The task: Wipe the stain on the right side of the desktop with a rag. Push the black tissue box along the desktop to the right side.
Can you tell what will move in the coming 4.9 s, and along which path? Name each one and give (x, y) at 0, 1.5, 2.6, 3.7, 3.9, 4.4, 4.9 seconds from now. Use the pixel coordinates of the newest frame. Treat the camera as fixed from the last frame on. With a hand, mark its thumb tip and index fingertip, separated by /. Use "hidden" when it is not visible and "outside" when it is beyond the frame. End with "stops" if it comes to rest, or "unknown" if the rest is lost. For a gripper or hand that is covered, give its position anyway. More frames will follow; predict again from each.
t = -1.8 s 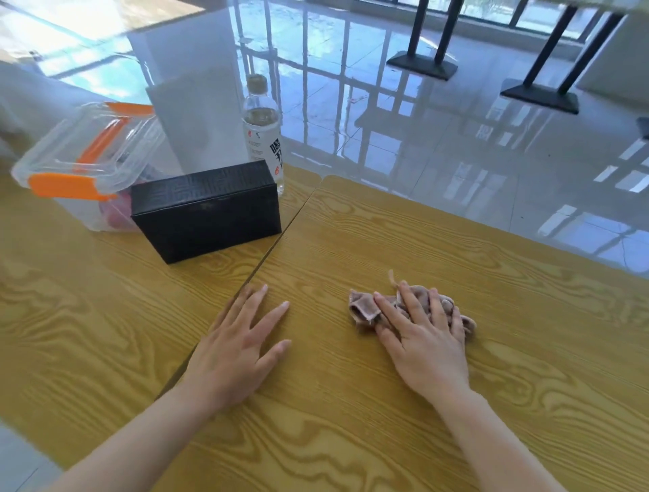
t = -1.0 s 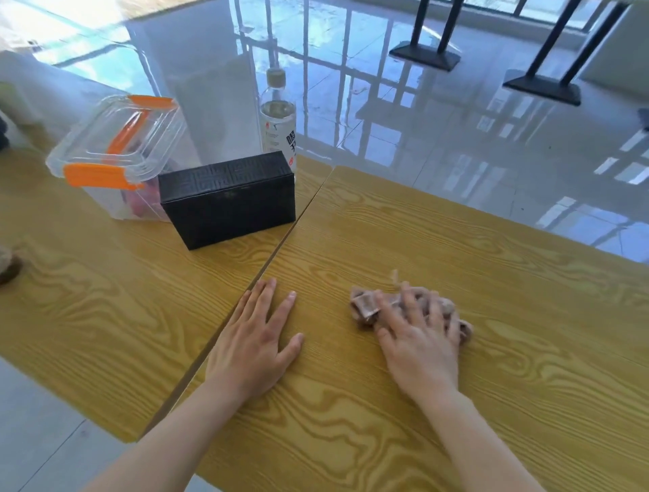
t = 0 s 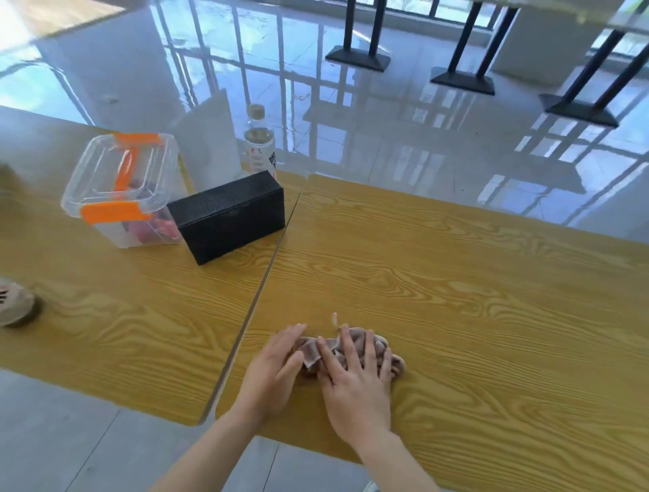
brown rag: (348, 352) (166, 307) (169, 313) stops
black tissue box: (229, 217) (229, 217) (235, 213) (327, 218) (382, 230) (508, 276) (643, 327)
left hand: (300, 351)/(306, 324) (146, 333)/(146, 328) (216, 221)/(207, 177) (309, 232)/(317, 182) (368, 247)/(381, 195) (504, 282)/(536, 242) outside
right hand: (319, 372)/(318, 341) (181, 311)/(166, 301) (253, 214)/(231, 170) (366, 218)/(350, 173) (429, 231)/(415, 185) (579, 295)/(580, 238) outside

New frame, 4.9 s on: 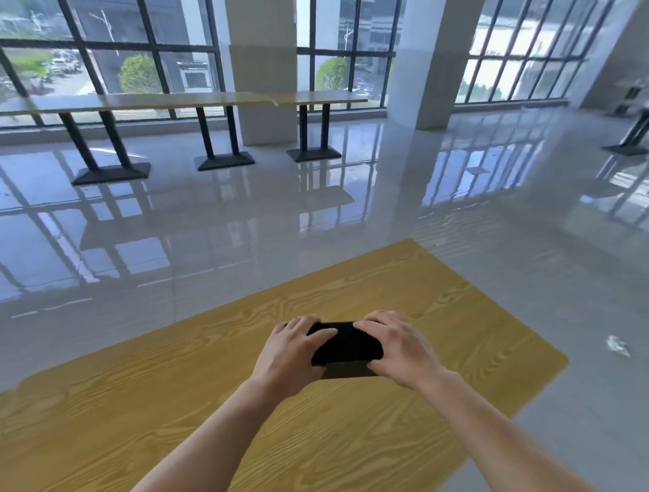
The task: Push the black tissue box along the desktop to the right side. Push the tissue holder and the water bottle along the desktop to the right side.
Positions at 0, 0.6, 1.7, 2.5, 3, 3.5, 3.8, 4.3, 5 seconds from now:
black tissue box: (343, 349) (403, 310) (400, 267) (405, 256) (403, 262) stops
left hand: (324, 362)/(335, 324) (393, 311)/(402, 284) (395, 256)/(402, 240) (382, 253)/(374, 233) (314, 293)/(299, 266) (166, 401)/(139, 361) (98, 432)/(62, 395) (10, 455)/outside outside
right hand: (371, 361)/(356, 321) (432, 311)/(418, 282) (420, 260)/(414, 241) (403, 250)/(396, 232) (345, 279)/(333, 255) (215, 369)/(198, 331) (152, 394)/(133, 353) (71, 403)/(45, 370) outside

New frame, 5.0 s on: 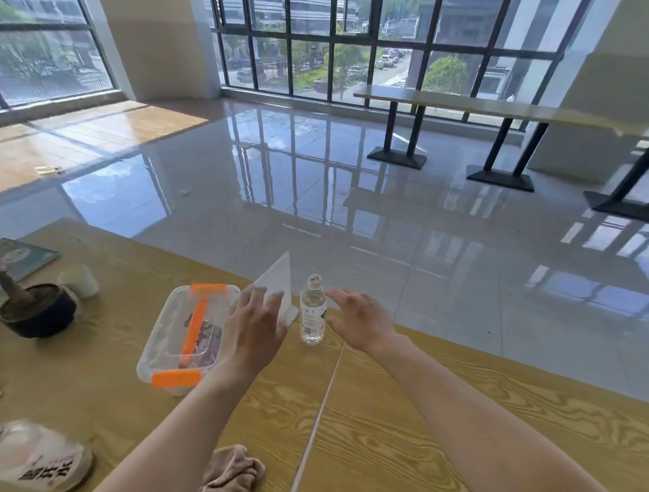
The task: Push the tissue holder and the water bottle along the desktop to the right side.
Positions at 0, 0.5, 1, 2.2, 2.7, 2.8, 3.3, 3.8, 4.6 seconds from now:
white upright plastic holder: (276, 285) (276, 302) (279, 305) (437, 386) (574, 465) (596, 477) outside outside outside
clear water bottle with white label: (313, 310) (311, 315) (317, 316) (521, 446) outside outside outside outside outside
left hand: (279, 330)/(275, 302) (259, 295)/(263, 290) (257, 287)/(272, 287) (429, 366)/(445, 359) (589, 450)/(608, 447) (616, 462)/(638, 462) outside outside outside
right hand: (330, 315)/(326, 290) (313, 289)/(309, 283) (325, 291)/(321, 290) (560, 423)/(556, 405) outside outside outside outside outside

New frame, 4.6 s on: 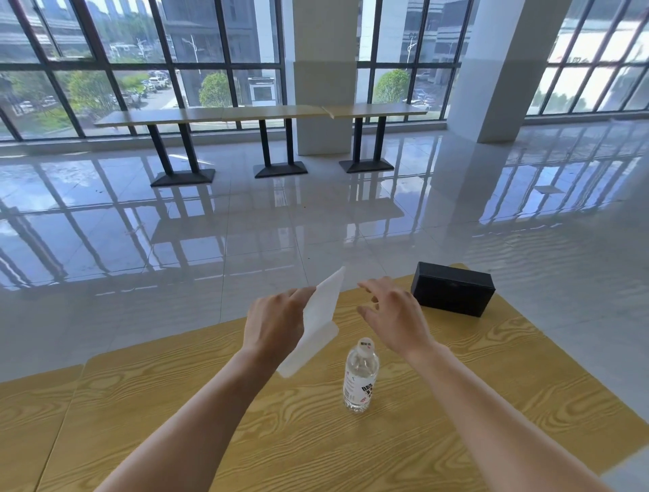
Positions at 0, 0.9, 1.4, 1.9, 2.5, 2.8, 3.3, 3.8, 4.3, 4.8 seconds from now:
white upright plastic holder: (315, 321) (449, 271) (550, 290) (563, 288) (536, 273) (524, 269) (504, 257) (492, 249) stops
left hand: (289, 309)/(312, 289) (436, 255)/(433, 227) (464, 304)/(449, 289) (445, 332)/(428, 312) (449, 326)/(420, 309) (449, 327)/(419, 311) (447, 330)/(417, 317) (445, 333)/(417, 321) (445, 332)/(417, 321) (449, 327)/(418, 313)
right hand: (357, 307)/(360, 281) (446, 299)/(446, 294) (541, 303)/(545, 311) (558, 314)/(581, 317) (534, 296)/(550, 303) (524, 286)/(535, 298) (505, 268)/(510, 276) (495, 261)/(496, 263) (495, 262)/(496, 265) (501, 275)/(505, 264)

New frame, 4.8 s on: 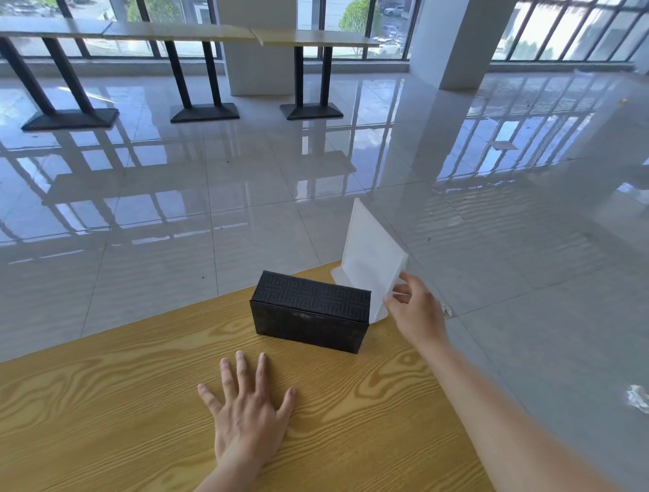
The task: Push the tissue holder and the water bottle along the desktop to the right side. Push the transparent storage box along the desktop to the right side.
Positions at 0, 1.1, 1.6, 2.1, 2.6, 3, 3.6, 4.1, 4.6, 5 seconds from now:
left hand: (293, 386)/(259, 354) (223, 440)/(191, 364) outside unknown
right hand: (386, 295)/(396, 274) (305, 407)/(309, 347) outside unknown

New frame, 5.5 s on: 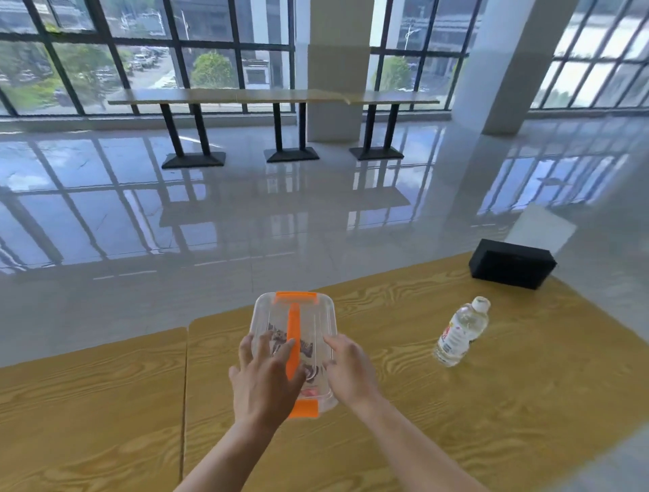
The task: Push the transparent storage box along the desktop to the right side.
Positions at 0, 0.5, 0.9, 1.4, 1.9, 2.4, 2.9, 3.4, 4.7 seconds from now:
transparent storage box with orange handle: (294, 353) (386, 356) (401, 358) (411, 357) (419, 354) (425, 351) (427, 350) (429, 350) (449, 342)
left hand: (307, 366)/(294, 341) (407, 366)/(391, 345) (424, 374)/(407, 351) (442, 379)/(424, 346) (452, 371)/(433, 338) (460, 368)/(441, 334) (465, 368)/(441, 334) (460, 366)/(440, 334) (547, 371)/(535, 334)
right hand: (334, 360)/(319, 341) (432, 360)/(415, 337) (444, 358)/(430, 333) (438, 374)/(439, 344) (457, 371)/(448, 351) (464, 373)/(461, 358) (466, 379)/(462, 363) (465, 372)/(461, 361) (542, 341)/(543, 318)

